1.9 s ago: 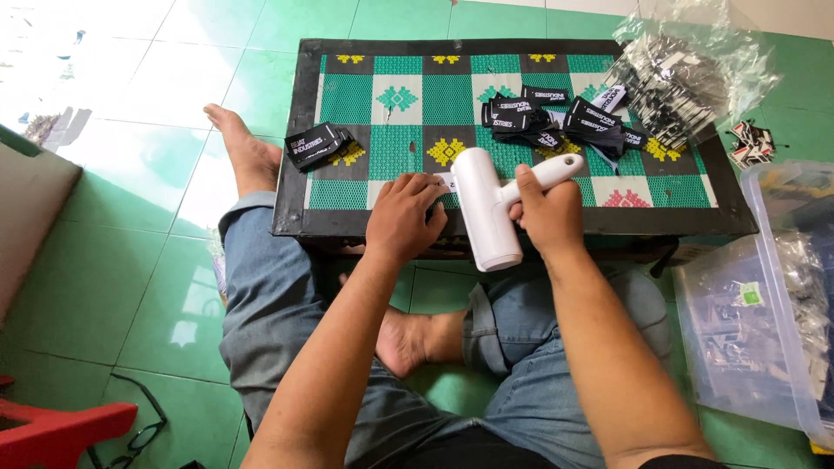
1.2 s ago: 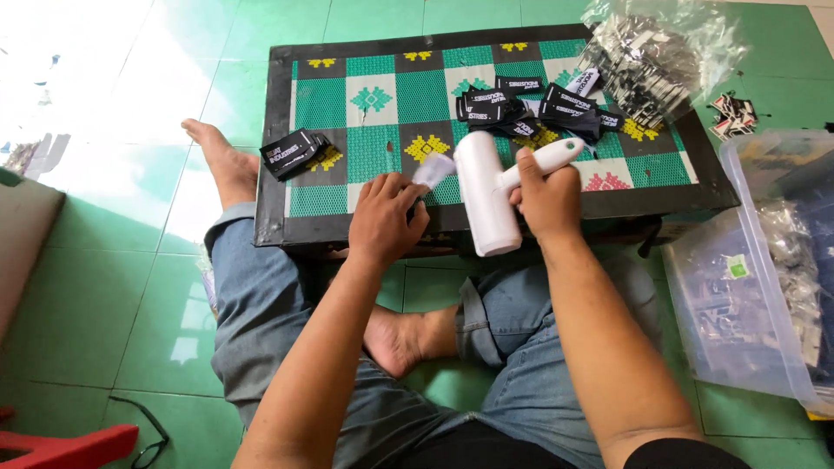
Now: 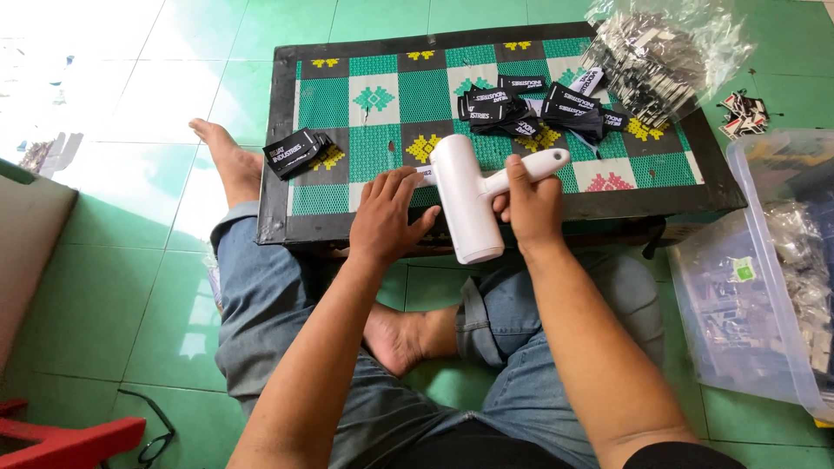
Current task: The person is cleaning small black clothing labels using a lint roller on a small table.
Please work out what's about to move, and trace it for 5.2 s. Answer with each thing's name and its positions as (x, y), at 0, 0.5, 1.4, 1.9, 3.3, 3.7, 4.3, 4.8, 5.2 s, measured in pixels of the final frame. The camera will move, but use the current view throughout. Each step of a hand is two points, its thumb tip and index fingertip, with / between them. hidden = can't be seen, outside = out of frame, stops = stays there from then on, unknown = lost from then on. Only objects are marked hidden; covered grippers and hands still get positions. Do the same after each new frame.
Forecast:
white lint roller: (480, 194) (462, 194) (472, 194) (480, 191) (508, 175) (507, 178) (507, 181) (551, 154) (550, 154)
black clothing label with white back: (420, 177) (413, 180) (418, 181) (421, 181) (409, 186) (407, 185) (286, 138) (283, 150) (283, 150)
left hand: (436, 210)/(420, 177) (408, 202)/(408, 182) (409, 203)/(409, 184) (409, 202)/(409, 183) (388, 176)/(390, 157) (396, 196)/(387, 190) (278, 145)/(281, 128) (393, 136)/(383, 126) (473, 116)/(474, 85)
right hand: (512, 157)/(498, 187) (483, 156)/(474, 199) (498, 155)/(487, 198) (511, 154)/(498, 191) (555, 144)/(538, 166) (550, 145)/(534, 168) (549, 148)/(535, 171) (614, 151)/(574, 170) (613, 151)/(582, 171)

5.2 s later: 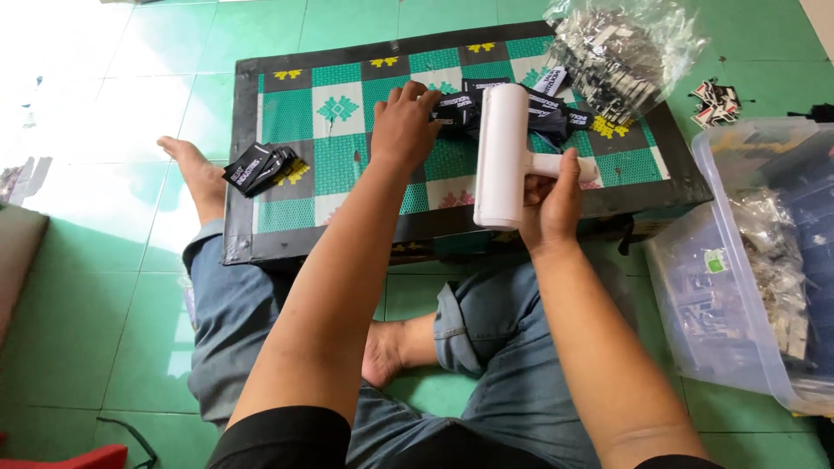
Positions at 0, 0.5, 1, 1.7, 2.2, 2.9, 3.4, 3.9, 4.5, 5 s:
white lint roller: (513, 159) (514, 160) (499, 166) (435, 206) (443, 200) (459, 201) (434, 206) stops
black clothing label with white back: (453, 103) (446, 105) (403, 185) (383, 193) (394, 192) (397, 191) (387, 194) (388, 195) (386, 195) (382, 193)
left hand: (438, 122)/(438, 92) (431, 111)/(429, 108) (374, 179)/(372, 164) (388, 205)/(387, 203) (385, 204)/(384, 201) stops
right hand: (574, 153)/(546, 175) (573, 153)/(542, 172) (558, 149)/(528, 175) (457, 165)/(453, 196) (462, 156)/(457, 198) (481, 157)/(475, 196) (450, 163)/(450, 197) (451, 165)/(446, 200) (449, 166)/(446, 202) (450, 165)/(446, 207)

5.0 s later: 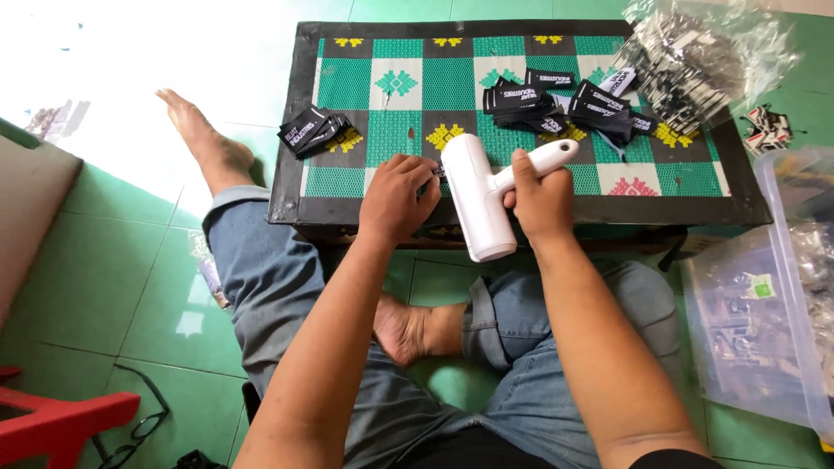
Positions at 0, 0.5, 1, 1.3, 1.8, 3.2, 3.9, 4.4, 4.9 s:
white lint roller: (490, 191) (497, 187) (499, 184) (518, 184) (524, 176) (502, 181) (500, 181) (521, 174) (525, 168)
black clothing label with white back: (438, 171) (444, 171) (446, 172) (451, 168) (445, 160) (445, 166) (442, 169) (448, 172) (453, 204)
left hand: (436, 180)/(435, 184) (436, 181)/(433, 183) (438, 180)/(433, 184) (438, 181)/(435, 182) (444, 181)/(433, 177) (436, 182)/(432, 177) (433, 181)/(427, 183) (436, 183)/(429, 178) (434, 211)/(435, 204)
right hand: (518, 149)/(506, 193) (528, 148)/(514, 192) (531, 140)/(515, 180) (553, 140)/(538, 171) (575, 142)/(554, 168) (545, 141)/(528, 167) (535, 138)/(522, 170) (559, 135)/(546, 164) (575, 136)/(555, 161)

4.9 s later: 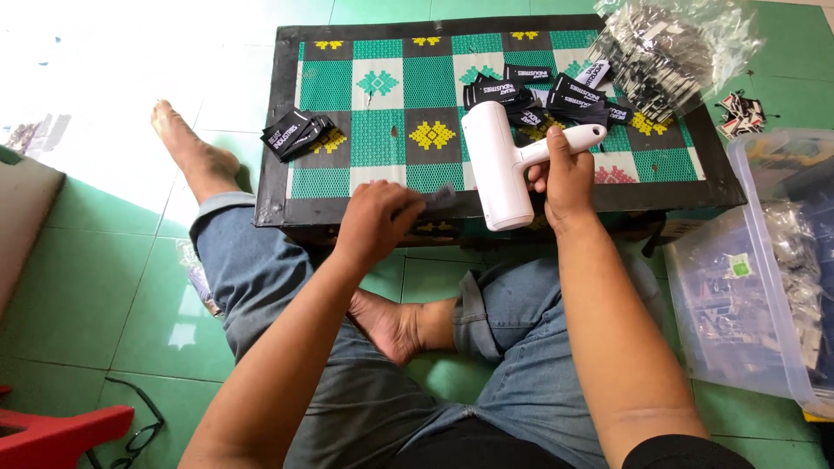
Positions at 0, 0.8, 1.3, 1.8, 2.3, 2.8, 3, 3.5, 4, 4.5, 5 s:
white lint roller: (508, 162) (491, 173) (479, 178) (465, 187) (483, 177) (476, 177) (485, 174) (484, 176) (470, 181) (482, 177) (484, 178)
black clothing label with white back: (439, 199) (430, 162) (423, 167) (413, 168) (424, 167) (421, 169) (426, 167) (425, 167) (417, 170) (425, 168) (426, 168)
left hand: (421, 207)/(422, 201) (421, 190)/(421, 173) (420, 189)/(419, 179) (417, 190)/(416, 183) stops
right hand: (555, 127)/(538, 153) (529, 131)/(517, 155) (505, 139)/(497, 169) (490, 144)/(483, 177) (512, 134)/(502, 165) (500, 135)/(496, 171) (507, 130)/(502, 169) (506, 133)/(500, 168) (488, 141)/(484, 175) (504, 134)/(497, 172) (509, 134)/(503, 168)

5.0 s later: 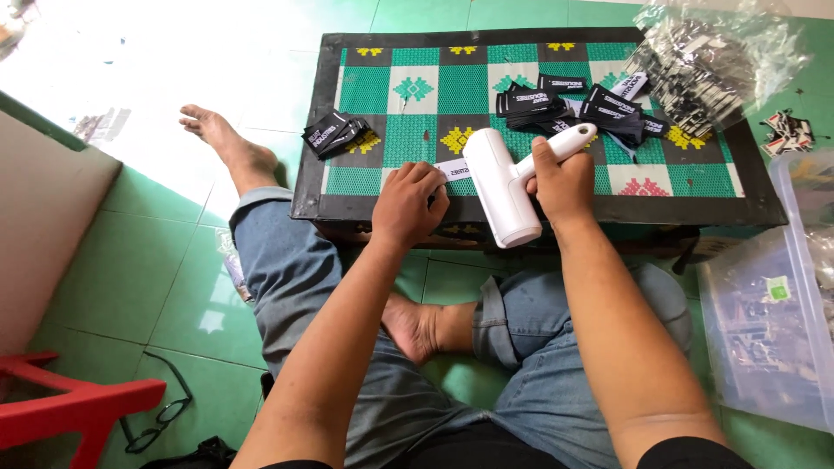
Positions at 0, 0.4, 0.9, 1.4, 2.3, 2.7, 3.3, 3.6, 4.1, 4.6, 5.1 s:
white lint roller: (512, 181) (524, 171) (507, 181) (534, 168) (522, 173) (500, 182) (495, 185) (521, 169) (512, 181) (494, 184) (500, 173)
left hand: (442, 191)/(444, 185) (443, 193)/(445, 185) (441, 192)/(444, 185) (436, 182)/(437, 165) (456, 192)/(447, 177) (450, 189)/(447, 178) (445, 189)/(445, 181) stops
right hand: (540, 139)/(531, 172) (563, 133)/(553, 153) (531, 137)/(524, 169) (588, 134)/(564, 162) (567, 133)/(550, 157) (522, 141)/(516, 179) (514, 145)/(507, 186) (549, 130)/(546, 155) (533, 140)/(529, 171) (512, 144)/(509, 173) (517, 128)/(513, 164)

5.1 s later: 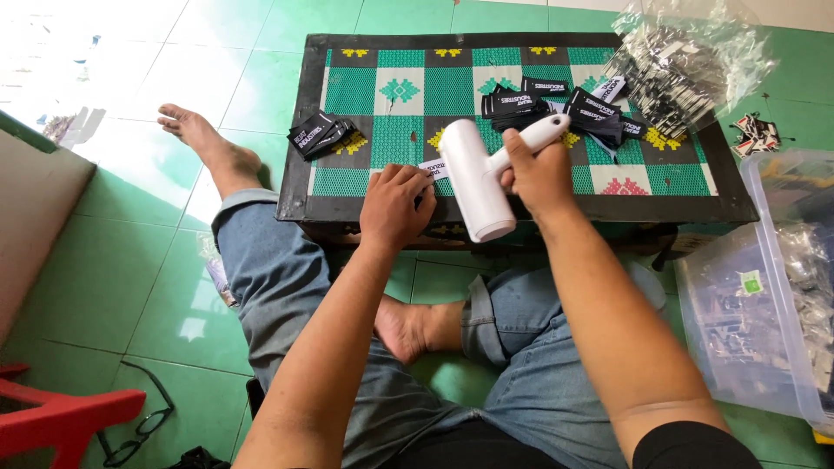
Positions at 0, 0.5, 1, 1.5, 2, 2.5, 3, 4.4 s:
white lint roller: (487, 173) (534, 156) (604, 138) (582, 143) (589, 142) (584, 145) (583, 144) (500, 179)
black clothing label with white back: (434, 169) (446, 168) (450, 214) (322, 133) (314, 131) stops
black clothing label with white back: (513, 100) (513, 100) (513, 100) (513, 100) (513, 100) (513, 100) (456, 121) (439, 169)
left hand: (431, 189)/(431, 183) (432, 192)/(429, 184) (437, 226)/(433, 216) (334, 137)/(335, 131) (410, 130)/(409, 117) (489, 111)/(485, 101) (455, 100)/(470, 98) (429, 190)/(432, 177)
right hand: (503, 128)/(500, 164) (582, 129)/(560, 161) (638, 141)/(615, 164) (618, 135)/(598, 163) (625, 133)/(603, 163) (628, 133)/(598, 161) (629, 134)/(592, 156) (539, 141)/(530, 161)

